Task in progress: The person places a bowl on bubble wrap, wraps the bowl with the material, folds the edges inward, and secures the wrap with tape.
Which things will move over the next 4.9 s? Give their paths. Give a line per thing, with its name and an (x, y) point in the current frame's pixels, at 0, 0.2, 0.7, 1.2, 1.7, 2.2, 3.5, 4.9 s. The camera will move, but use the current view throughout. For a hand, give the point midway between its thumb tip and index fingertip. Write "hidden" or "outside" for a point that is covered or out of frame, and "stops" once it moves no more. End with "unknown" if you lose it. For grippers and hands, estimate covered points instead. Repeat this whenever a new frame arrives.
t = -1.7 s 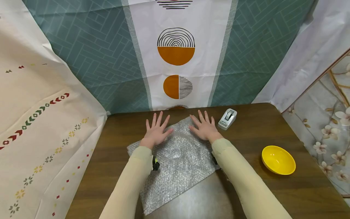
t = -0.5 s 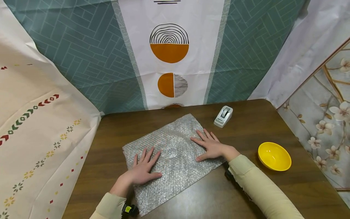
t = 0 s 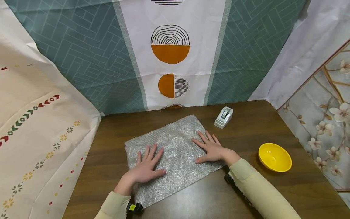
left hand: (162, 159) (165, 154) (165, 151) (163, 154) stops
right hand: (192, 149) (192, 150) (195, 153) (198, 157) (202, 159) (203, 158) (256, 142) (288, 156)

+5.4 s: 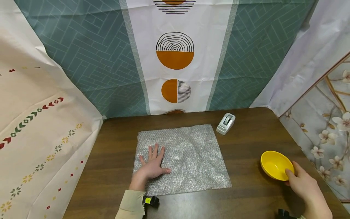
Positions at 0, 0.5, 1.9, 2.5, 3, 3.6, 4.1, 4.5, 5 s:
yellow bowl: (276, 165) (277, 166) (262, 162) (246, 159) (237, 157) (227, 154) (214, 152) (203, 151) (203, 154)

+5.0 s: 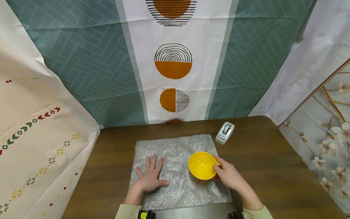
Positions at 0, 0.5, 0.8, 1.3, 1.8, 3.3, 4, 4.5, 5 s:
bubble wrap sheet: (178, 170) (178, 170) (178, 170) (178, 170) (178, 170) (178, 170) (178, 170) (178, 170) (174, 146)
yellow bowl: (203, 165) (198, 164) (196, 165) (188, 164) (181, 165) stops
right hand: (210, 163) (205, 162) (203, 162) (196, 161) (189, 161) (190, 161) (199, 165) (223, 189) (225, 193)

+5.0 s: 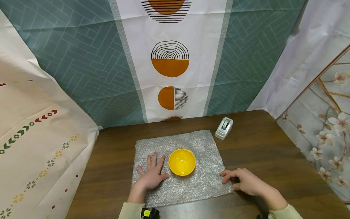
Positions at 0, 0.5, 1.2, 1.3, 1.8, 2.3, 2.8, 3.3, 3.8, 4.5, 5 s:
right hand: (226, 187) (222, 180) (221, 176) (221, 176) (221, 172) (211, 161) (196, 152) (185, 159) (182, 162) (182, 167) (182, 169)

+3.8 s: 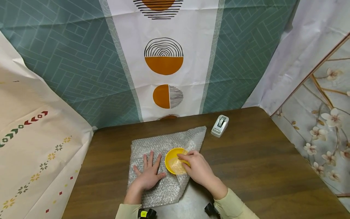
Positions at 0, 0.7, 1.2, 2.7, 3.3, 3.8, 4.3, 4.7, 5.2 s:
left hand: (161, 164) (161, 164) (160, 163) (176, 170) stops
right hand: (178, 161) (179, 166) (178, 168) (180, 168) (204, 132) stops

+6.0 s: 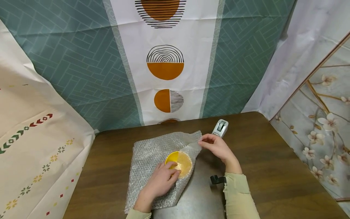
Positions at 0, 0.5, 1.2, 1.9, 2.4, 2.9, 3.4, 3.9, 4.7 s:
bubble wrap sheet: (162, 150) (161, 151) (159, 152) (157, 155) (156, 155) (155, 156) (154, 157) stops
right hand: (198, 143) (193, 149) (185, 157) (184, 164) (185, 164) (183, 165) (180, 170) stops

